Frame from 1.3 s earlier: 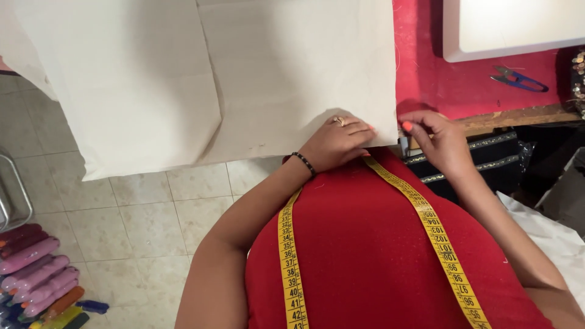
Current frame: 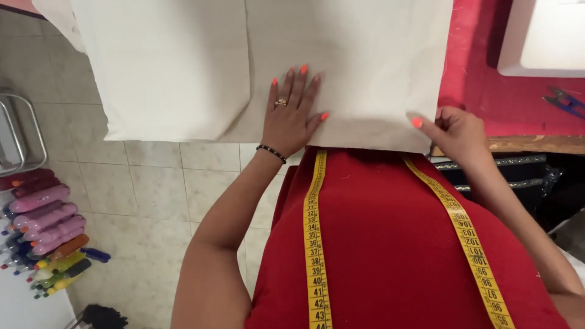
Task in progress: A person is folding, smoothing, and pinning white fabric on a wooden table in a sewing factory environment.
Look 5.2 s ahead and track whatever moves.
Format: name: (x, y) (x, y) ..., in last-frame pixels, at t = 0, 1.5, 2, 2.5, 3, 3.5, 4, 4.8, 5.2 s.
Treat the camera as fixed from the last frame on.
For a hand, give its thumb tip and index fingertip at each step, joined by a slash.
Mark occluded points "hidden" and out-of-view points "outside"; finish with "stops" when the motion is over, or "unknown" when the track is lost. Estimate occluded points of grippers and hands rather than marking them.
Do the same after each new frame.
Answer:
cream fabric panel: (347, 46) (341, 36) (346, 42) (345, 30) (353, 8) outside stops
left hand: (327, 114)/(317, 77) (361, 112)/(366, 105) (386, 101)/(388, 98) (408, 106)/(404, 93) (402, 100)/(397, 90) (406, 108)/(419, 102) stops
right hand: (415, 118)/(435, 136) (421, 83)/(421, 92) (406, 103)/(416, 91) (412, 85)/(413, 90) (424, 85)/(427, 77) outside outside outside outside

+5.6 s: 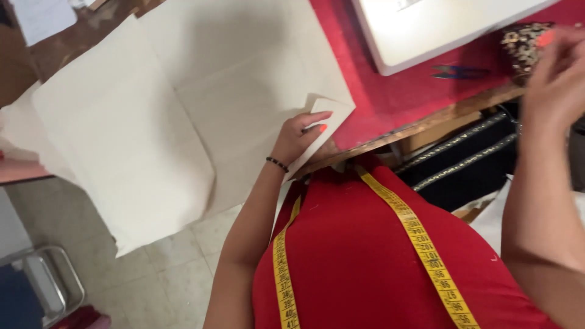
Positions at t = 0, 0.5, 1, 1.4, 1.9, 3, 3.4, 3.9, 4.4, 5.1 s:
cream fabric panel: (123, 137) (123, 137) (123, 137) (123, 137) (123, 137) (123, 137) (123, 137) (135, 144) (131, 160) (136, 160)
cream fabric panel: (251, 78) (243, 74) (239, 76) (242, 76) (241, 77) (247, 73) (242, 79) (247, 90) (215, 129) (205, 139)
sewing pins: hidden (313, 118) (316, 124) (324, 128) (322, 132) hidden hidden hidden hidden hidden
left hand: (322, 127)/(330, 114) (310, 125)/(310, 105) (310, 125)/(316, 109) (310, 124)/(319, 110) (314, 130)/(322, 116) (339, 143)/(327, 97) (322, 157)/(294, 116) (209, 193)/(186, 176) (116, 202)/(136, 186) (118, 202)/(136, 184)
right hand: (545, 41)/(541, 44) (320, 120)/(318, 117) (319, 128)/(319, 122) (328, 134)/(327, 128) (325, 138)/(328, 133) (323, 145)/(319, 111) (307, 147)/(308, 102) (305, 140)/(310, 98) (219, 205)/(211, 191) (203, 214)/(201, 210)

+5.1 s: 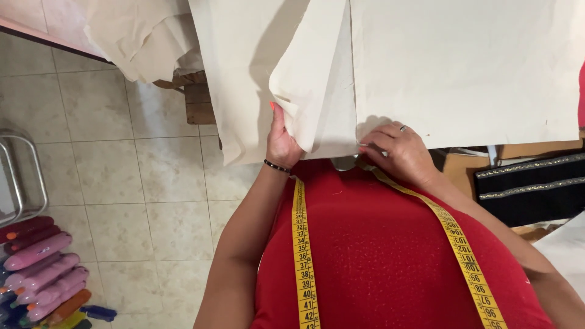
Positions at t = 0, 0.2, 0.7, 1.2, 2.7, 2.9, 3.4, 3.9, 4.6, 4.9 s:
cream fabric panel: (272, 59) (271, 61) (270, 62) (271, 61) (89, 37) (280, 41) (288, 52) (267, 46) (279, 33) (279, 23)
cream fabric panel: (466, 55) (464, 57) (474, 60) (475, 61) (448, 46) (497, 20) (497, 20) (497, 20) (498, 50) (506, 42)
left hand: (274, 99)/(299, 85) (271, 100)/(297, 85) (271, 100)/(297, 83) (273, 98)/(300, 82) (252, 19)/outside (346, 128)/(357, 108) (242, 128)/(218, 111) (211, 98)/(200, 93) (403, 161)/(418, 121) (404, 157)/(425, 121)
right hand: (366, 148)/(366, 142) (381, 138)/(383, 135) (410, 136)/(415, 136) (404, 139)/(410, 137) (378, 127)/(370, 115) (403, 96)/(358, 94) (354, 121)/(361, 87) (361, 101)/(351, 68) (434, 140)/(437, 132) (429, 138)/(433, 133)

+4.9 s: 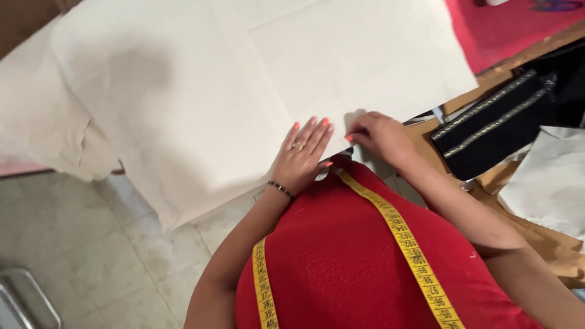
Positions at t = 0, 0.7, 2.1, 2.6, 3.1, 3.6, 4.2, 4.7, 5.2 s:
cream fabric panel: (356, 46) (363, 11) (330, 21) (329, 22) outside outside outside outside (332, 30)
sewing pins: hidden hidden (412, 78) (414, 76) (445, 37) (395, 6) (354, 5) (350, 9) outside
left hand: (335, 164)/(334, 128) (417, 109)/(415, 105) (406, 79)/(402, 79) (415, 77)/(414, 75) (438, 41)/(435, 40) (400, 6)/(398, 7) (359, 3)/(358, 9) (353, 16)/(348, 14) outside
right hand: (351, 138)/(352, 132) (425, 105)/(429, 102) (420, 79)/(420, 74) (415, 78)/(415, 79) (457, 36)/(461, 33) (394, 2)/outside outside outside outside

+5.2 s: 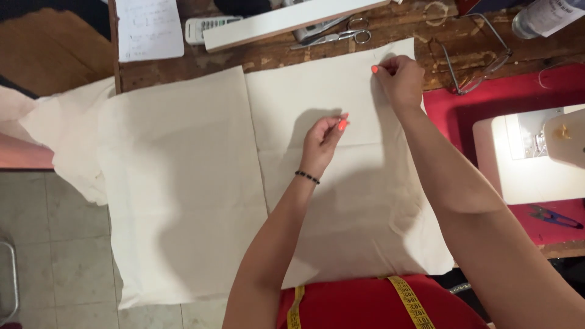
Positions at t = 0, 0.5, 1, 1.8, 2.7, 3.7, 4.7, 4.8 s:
cream fabric panel: (183, 187) (183, 187) (183, 187) (183, 187) (154, 213) (337, 176) (247, 60) (238, 31)
cream fabric panel: (338, 164) (346, 158) (351, 159) (358, 158) (352, 162) (426, 134) (243, 84) (234, 53)
sewing pins: (346, 119) (370, 65) (360, 49) hidden hidden hidden hidden hidden
left hand: (345, 122)/(346, 124) (364, 71)/(364, 72) (352, 49)/(359, 51) (243, 189)/(235, 177) (173, 250)/(170, 216) (294, 198)/(271, 178) (56, 55)/(30, 58) (58, 53)/(31, 54)
right hand: (374, 67)/(380, 68) (393, 82)/(398, 84) (374, 51)/(375, 38) (410, 46)/(405, 42) (417, 175)/(437, 176) (416, 180)/(419, 178) unknown

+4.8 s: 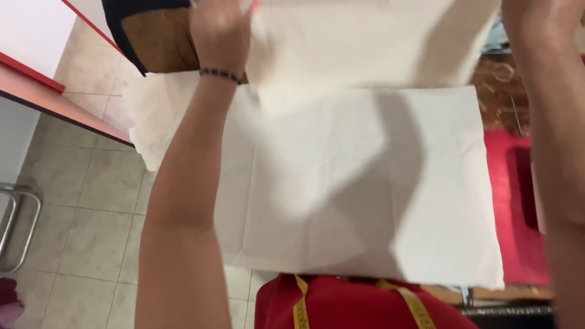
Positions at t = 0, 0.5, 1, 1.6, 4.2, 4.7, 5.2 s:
large white fabric sheet: (356, 183) (356, 183) (344, 171) (343, 213) outside (357, 76) (387, 198)
left hand: (254, 23)/(242, 18) (237, 115)/(222, 100) (220, 215)/(205, 199) (225, 254)/(208, 241) outside unknown

